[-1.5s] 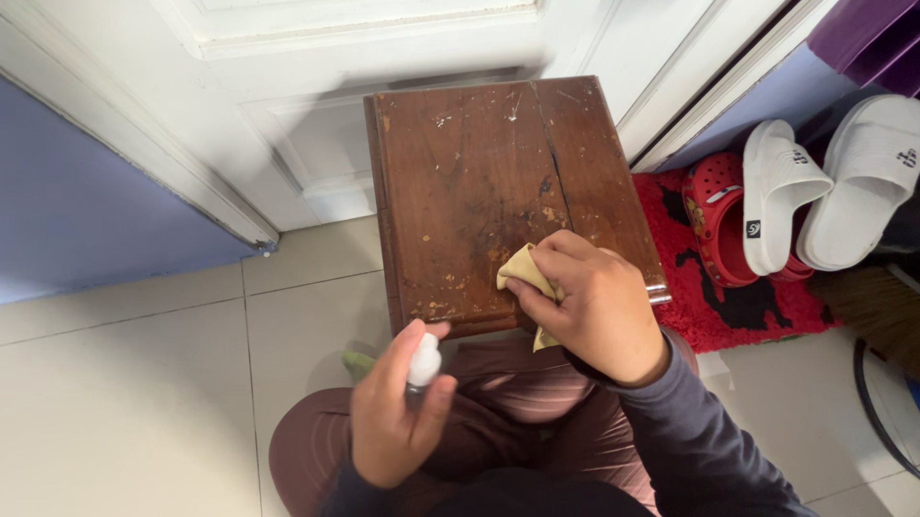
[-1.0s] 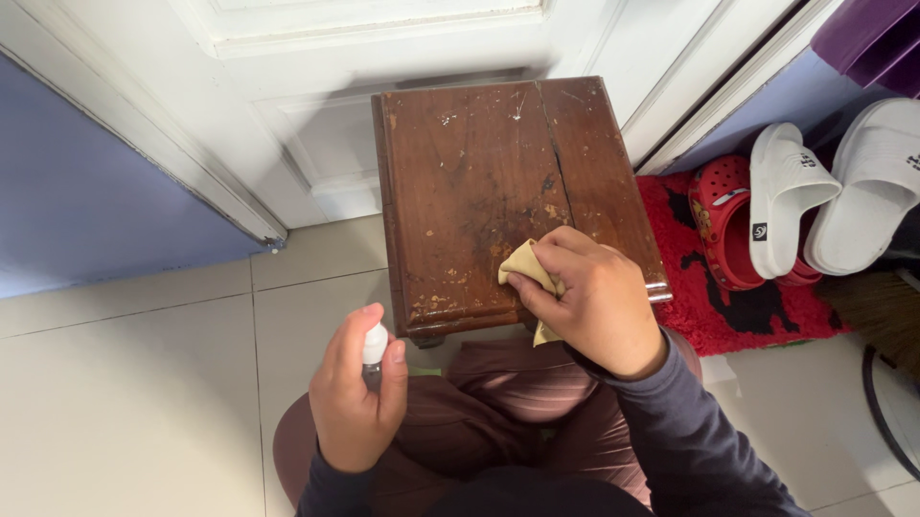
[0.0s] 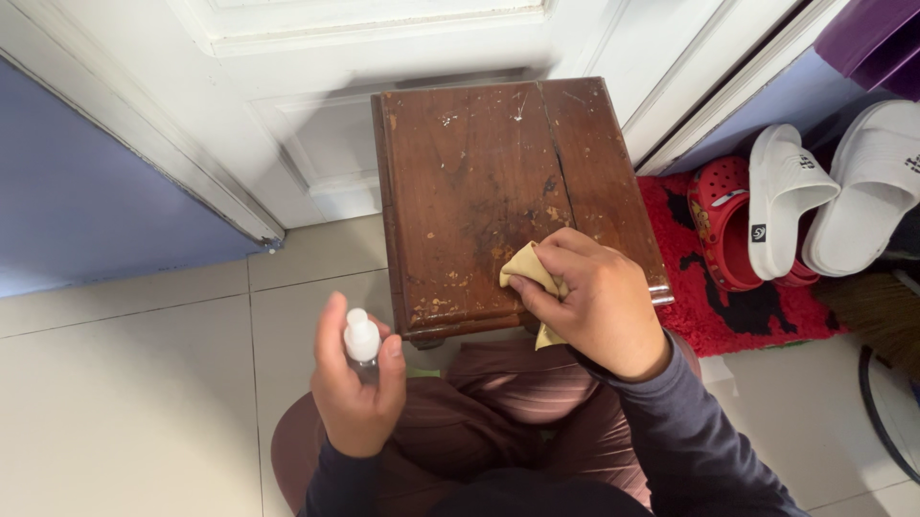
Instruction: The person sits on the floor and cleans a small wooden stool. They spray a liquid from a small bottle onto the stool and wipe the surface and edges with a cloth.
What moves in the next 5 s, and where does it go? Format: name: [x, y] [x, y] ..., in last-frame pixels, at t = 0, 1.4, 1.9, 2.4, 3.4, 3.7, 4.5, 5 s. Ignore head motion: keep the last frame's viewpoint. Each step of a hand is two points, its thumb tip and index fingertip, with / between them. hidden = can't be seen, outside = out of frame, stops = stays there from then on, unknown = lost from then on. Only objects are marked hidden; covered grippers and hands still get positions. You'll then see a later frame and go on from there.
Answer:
yellow cloth: [532, 271] [507, 297] [460, 254] [482, 296] [419, 268] [421, 316] [441, 250] [439, 310]
left hand: [392, 338]/[337, 296] [423, 341]/[373, 289] [421, 340]/[372, 290] [422, 339]/[363, 283] [422, 345]/[361, 287] stops
right hand: [513, 284]/[539, 276] [498, 314]/[505, 290] [445, 268]/[461, 255] [474, 315]/[485, 293] [412, 285]/[422, 263] [426, 335]/[417, 312] [433, 264]/[444, 252] [438, 329]/[443, 303]

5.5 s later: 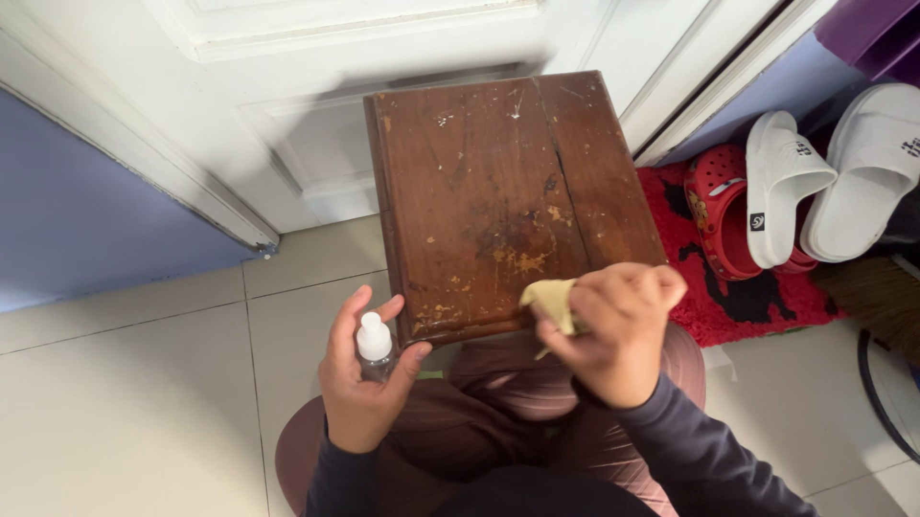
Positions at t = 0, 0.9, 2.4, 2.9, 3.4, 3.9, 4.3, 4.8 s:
small clear spray bottle with white top: [375, 346] [373, 346] [373, 344] [390, 362] [560, 356] [569, 346] stops
yellow cloth: [552, 303] [497, 321] [601, 285] [619, 306] [644, 306] [674, 271] [653, 226] [658, 260]
left hand: [424, 346]/[361, 292] [422, 344]/[361, 291] [420, 341]/[357, 289] [424, 338]/[377, 310] [573, 355]/[574, 314] [579, 344]/[583, 303] stops
right hand: [546, 317]/[573, 304] [483, 324]/[506, 323] [584, 281]/[614, 285] [604, 306]/[632, 309] [631, 312]/[648, 300] [659, 278]/[683, 263] [639, 235]/[661, 222] [670, 276]/[672, 249]

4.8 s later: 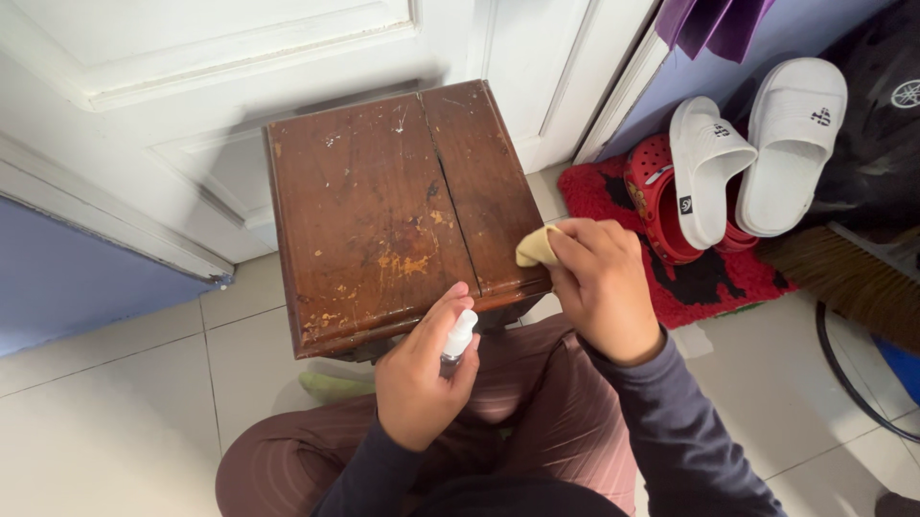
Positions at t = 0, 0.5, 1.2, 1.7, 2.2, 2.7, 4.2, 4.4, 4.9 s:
small clear spray bottle with white top: [457, 339] [500, 343] [502, 332] [500, 334] [503, 335] [501, 334] [501, 334] [502, 335] [495, 340]
yellow cloth: [539, 248] [568, 270] [554, 220] [571, 279] [558, 237] [533, 177] [512, 174] [516, 196] [529, 246]
left hand: [471, 338]/[462, 299] [506, 346]/[507, 300] [505, 336]/[509, 298] [505, 335]/[508, 297] [506, 340]/[510, 299] [504, 339]/[507, 301] [503, 343]/[508, 305] stops
right hand: [554, 264]/[547, 237] [565, 276]/[562, 262] [554, 236]/[547, 217] [569, 284]/[563, 272] [566, 251]/[557, 229] [528, 191]/[526, 176] [505, 189]/[524, 176] [512, 210]/[530, 201] [529, 261]/[538, 241]

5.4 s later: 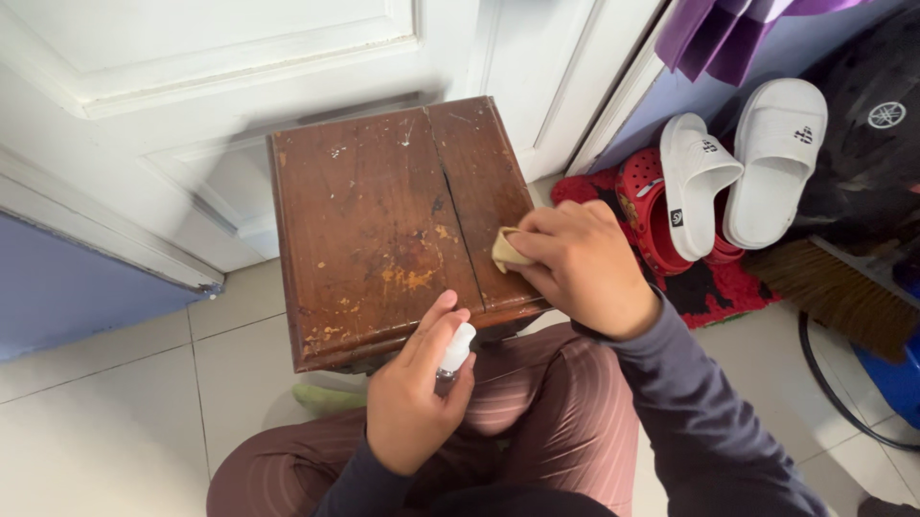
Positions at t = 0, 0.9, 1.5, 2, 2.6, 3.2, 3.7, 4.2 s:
yellow cloth: [510, 250] [512, 208] [465, 213] [487, 217] [442, 216] [450, 242] [438, 240] [446, 213]
right hand: [513, 265]/[512, 251] [501, 218]/[519, 218] [460, 230]/[462, 205] [480, 232]/[498, 222] [438, 233]/[446, 216] [447, 259]/[454, 239] [440, 260]/[438, 244] [444, 231]/[451, 212]

